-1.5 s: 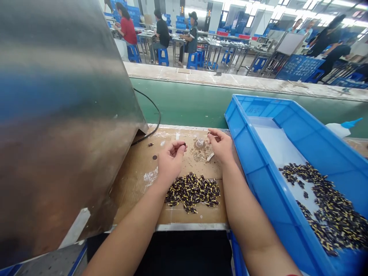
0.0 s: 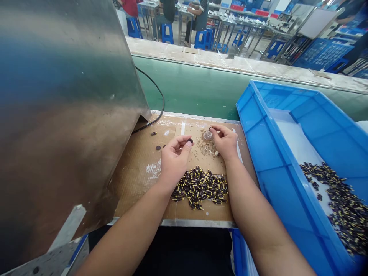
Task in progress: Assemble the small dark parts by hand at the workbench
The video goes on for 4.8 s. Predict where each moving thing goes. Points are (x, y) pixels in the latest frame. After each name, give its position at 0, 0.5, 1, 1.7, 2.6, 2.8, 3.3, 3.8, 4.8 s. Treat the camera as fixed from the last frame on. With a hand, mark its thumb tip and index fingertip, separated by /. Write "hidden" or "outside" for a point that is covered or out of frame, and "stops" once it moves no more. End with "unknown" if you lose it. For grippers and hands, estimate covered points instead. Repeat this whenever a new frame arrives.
small black and yellow part: (210, 129) (212, 129) (211, 129) (211, 129) (223, 120) (220, 132) (203, 146) (201, 145) (196, 145)
right hand: (212, 129)/(211, 127) (214, 130)/(214, 128) (213, 130)/(212, 128) (212, 130)/(211, 128) (224, 124)/(223, 122) (221, 133)/(225, 124) (206, 146)/(206, 142) (203, 149)/(203, 145) (199, 153)/(199, 146)

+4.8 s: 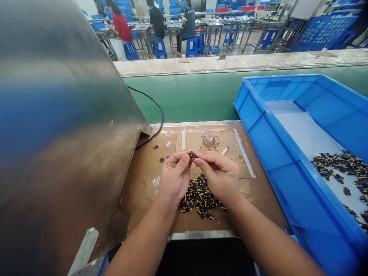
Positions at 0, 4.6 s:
left hand: (189, 157)/(187, 155) (189, 226)/(192, 216)
right hand: (198, 162)/(196, 156) (224, 125)/(222, 121)

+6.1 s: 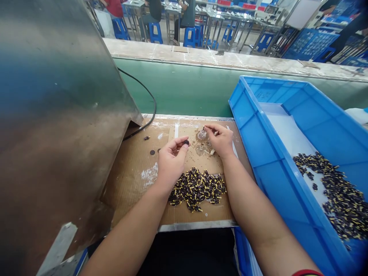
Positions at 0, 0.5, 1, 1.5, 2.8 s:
small black and yellow part: (204, 129) (210, 122) (212, 133) (196, 148) (190, 144)
left hand: (189, 145)/(188, 138) (189, 145)/(188, 137) (191, 146)/(188, 137) (188, 144)/(188, 136) (180, 142)/(181, 141)
right hand: (206, 129)/(204, 127) (213, 124)/(211, 121) (214, 133)/(212, 127) (200, 145)/(198, 144) (194, 150)/(191, 142)

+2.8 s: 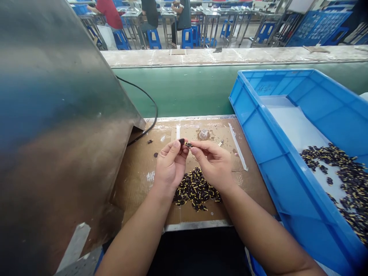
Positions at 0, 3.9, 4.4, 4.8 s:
right hand: (193, 150)/(190, 142) (240, 180)/(234, 176) (210, 171)/(209, 173) (220, 143)/(221, 143)

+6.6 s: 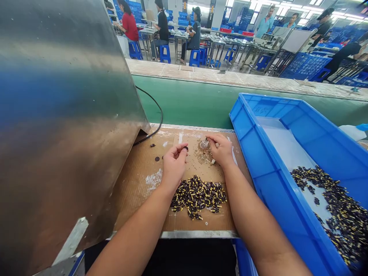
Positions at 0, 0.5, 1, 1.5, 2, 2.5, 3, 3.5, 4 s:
small black and yellow part: (207, 140) (215, 131) (212, 146) (200, 150) (200, 152) (200, 150) (196, 149) (192, 151) (192, 151)
right hand: (210, 139)/(205, 137) (219, 134)/(215, 129) (216, 145)/(213, 144) (202, 150)/(201, 148) (202, 152)/(201, 150) (204, 151)/(202, 148) (198, 154)/(196, 149) (196, 156)/(193, 151) (196, 155)/(193, 150)

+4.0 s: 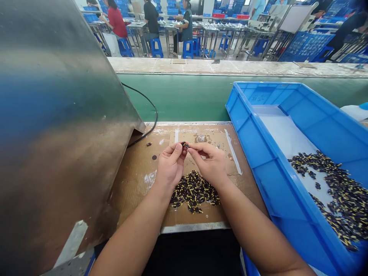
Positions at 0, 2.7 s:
right hand: (190, 151)/(187, 146) (241, 270)/(231, 263)

